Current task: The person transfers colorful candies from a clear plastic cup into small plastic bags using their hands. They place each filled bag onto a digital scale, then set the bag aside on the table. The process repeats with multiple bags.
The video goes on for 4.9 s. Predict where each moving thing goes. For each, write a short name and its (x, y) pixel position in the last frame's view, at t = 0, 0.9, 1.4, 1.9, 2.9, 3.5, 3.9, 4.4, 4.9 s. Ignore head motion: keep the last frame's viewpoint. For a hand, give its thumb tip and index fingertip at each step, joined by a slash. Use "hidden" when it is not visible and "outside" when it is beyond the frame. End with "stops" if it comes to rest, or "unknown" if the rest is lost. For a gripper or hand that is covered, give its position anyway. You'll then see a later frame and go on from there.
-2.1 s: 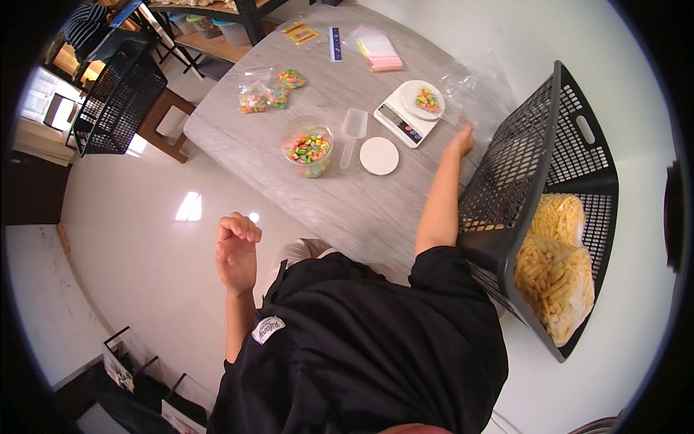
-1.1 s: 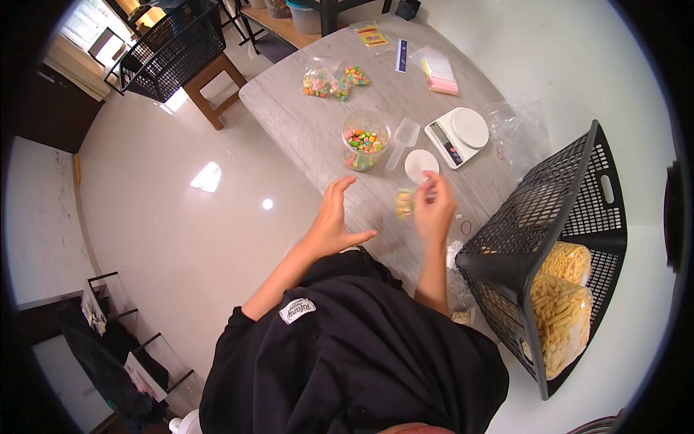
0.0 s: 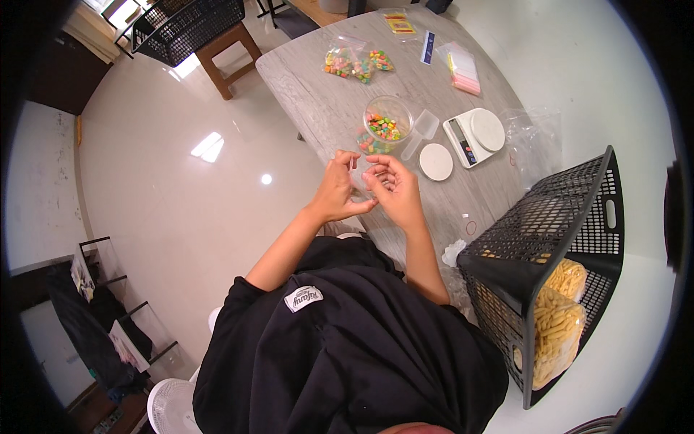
left hand: (373, 201)/(358, 154) (379, 200)/(367, 160) (374, 200)/(372, 170) (376, 203)/(370, 177) (383, 197)/(371, 166) (382, 192)/(369, 161) stops
right hand: (364, 177)/(366, 161) (369, 180)/(377, 169) (377, 188)/(375, 181) (375, 169)/(380, 157) (382, 124)/(386, 121) (380, 130)/(380, 122) (376, 148)/(377, 125) (375, 133)/(380, 122) (373, 122)/(381, 118)

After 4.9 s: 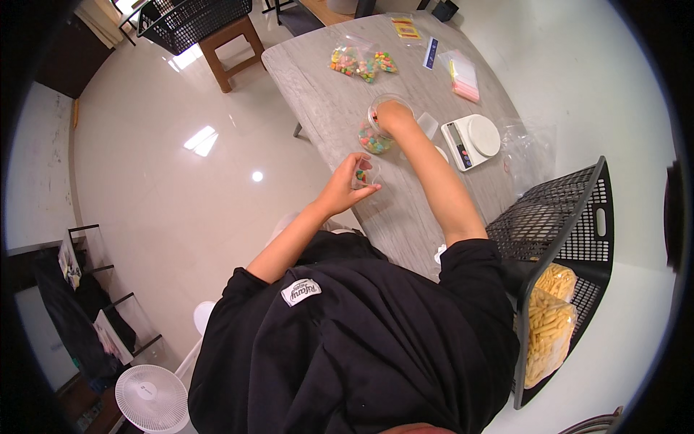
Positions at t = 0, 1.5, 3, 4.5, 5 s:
small clear zip bag of colorful candies: (364, 176) (371, 146) (358, 166) (486, 130) (485, 136)
left hand: (379, 187)/(368, 157) (387, 159)/(376, 128) (374, 178)/(359, 147) (339, 194)/(319, 158) (336, 190)/(320, 157)
right hand: (374, 121)/(381, 118) (389, 137)/(394, 131) (377, 128)/(384, 118) (502, 139)/(494, 133) (510, 162)/(513, 167)

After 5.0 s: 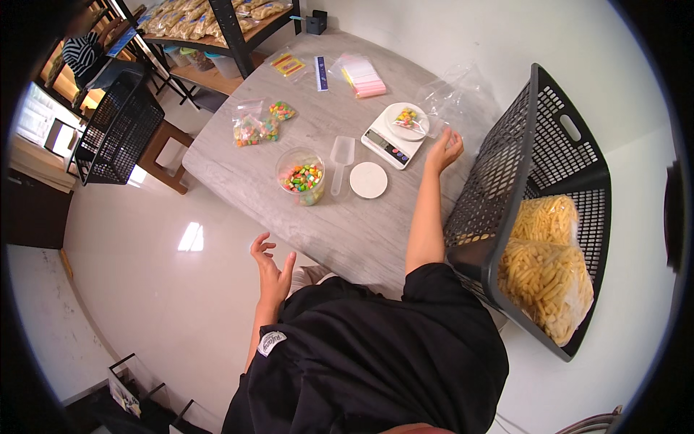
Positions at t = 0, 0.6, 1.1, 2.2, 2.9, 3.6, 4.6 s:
small clear zip bag of colorful candies: (410, 119) (410, 119) (414, 123) (304, 247) (315, 229) hidden (303, 217)
right hand: (446, 129)/(453, 131) (448, 136)/(456, 138) (428, 123)/(430, 123) (302, 169)/(303, 165) (310, 168)/(311, 167) (311, 165)/(312, 162) (300, 193)/(294, 183)

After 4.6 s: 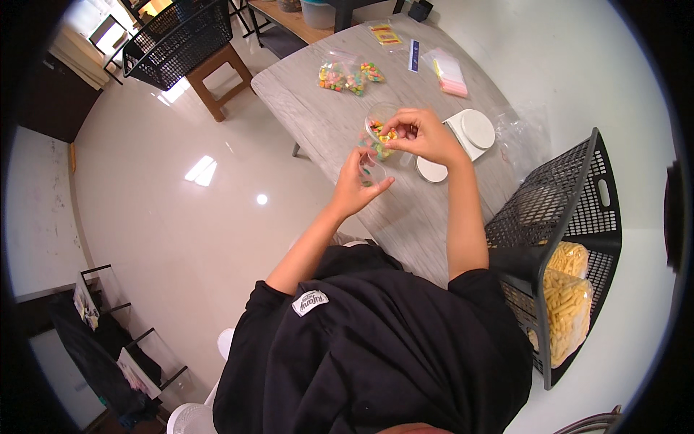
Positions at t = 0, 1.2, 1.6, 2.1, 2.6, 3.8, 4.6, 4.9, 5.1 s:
small clear zip bag of colorful candies: (370, 174) (427, 177) (488, 135) (481, 131) (481, 131) (366, 170) (364, 180) (373, 187) (377, 195)
left hand: (392, 181)/(374, 155) (388, 202)/(360, 152) (332, 202)/(310, 172) (329, 202)/(310, 175) (332, 203)/(313, 176) (355, 154)/(354, 146) (351, 164)/(351, 169) (368, 172)/(366, 175) (377, 176)/(372, 176)
right hand: (389, 147)/(385, 136) (460, 162)/(456, 163) (505, 146)/(503, 141) (503, 150)/(504, 154) (510, 160)/(505, 165) (407, 148)/(423, 122) (394, 170)/(418, 132) (396, 176)/(420, 133) (388, 179)/(414, 132)

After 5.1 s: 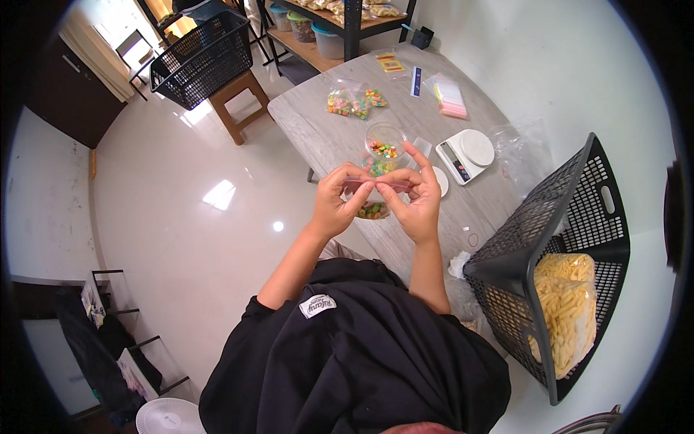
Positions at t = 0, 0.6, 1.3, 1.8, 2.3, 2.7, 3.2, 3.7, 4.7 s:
small clear zip bag of colorful candies: (373, 203) (368, 205) (385, 108) (359, 101) stops
empty clear zip bag: hidden hidden hidden hidden (449, 94) (446, 93) (443, 90) (438, 155) (311, 189)
left hand: (370, 184)/(366, 184) (357, 193)/(343, 192) (280, 172)/(276, 175) (265, 186)/(261, 185) (289, 184)/(285, 179) (298, 183)/(295, 178) (300, 178)/(295, 173) (325, 183)/(324, 174) (288, 214)/(289, 217)
right hand: (380, 186)/(403, 143) (385, 196)/(395, 158) (418, 92)/(425, 81) (372, 94)/(372, 89) (439, 110)/(441, 102) (432, 98)/(434, 90) (439, 90)/(443, 84) (450, 149)/(452, 143) (341, 168)/(343, 160)

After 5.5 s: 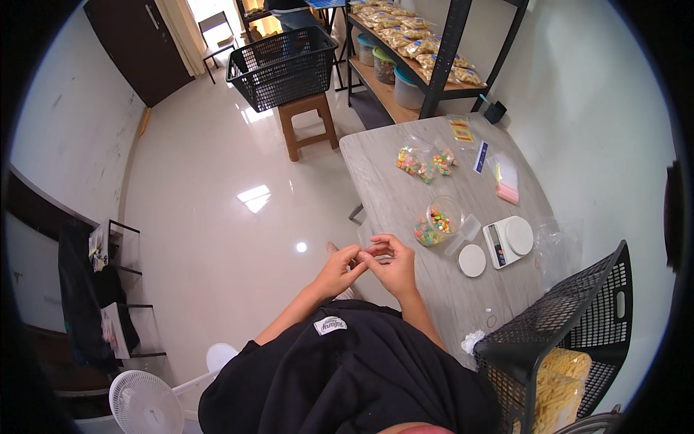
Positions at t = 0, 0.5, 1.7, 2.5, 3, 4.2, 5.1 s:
empty clear zip bag: (370, 241) (362, 238) (363, 240) (374, 255) (378, 258) (381, 261) (389, 229)
left hand: (369, 262)/(361, 264) (364, 258)/(359, 259) (365, 251)/(360, 251) (379, 272)/(379, 236) (380, 273)/(385, 245) (387, 274)/(390, 248) (400, 246)/(403, 213)
right hand: (367, 251)/(371, 240) (369, 251)/(374, 247) (372, 247)/(368, 238) (381, 253)/(376, 250) (372, 267)/(374, 256) (390, 264)/(392, 260) (438, 225)/(435, 222)

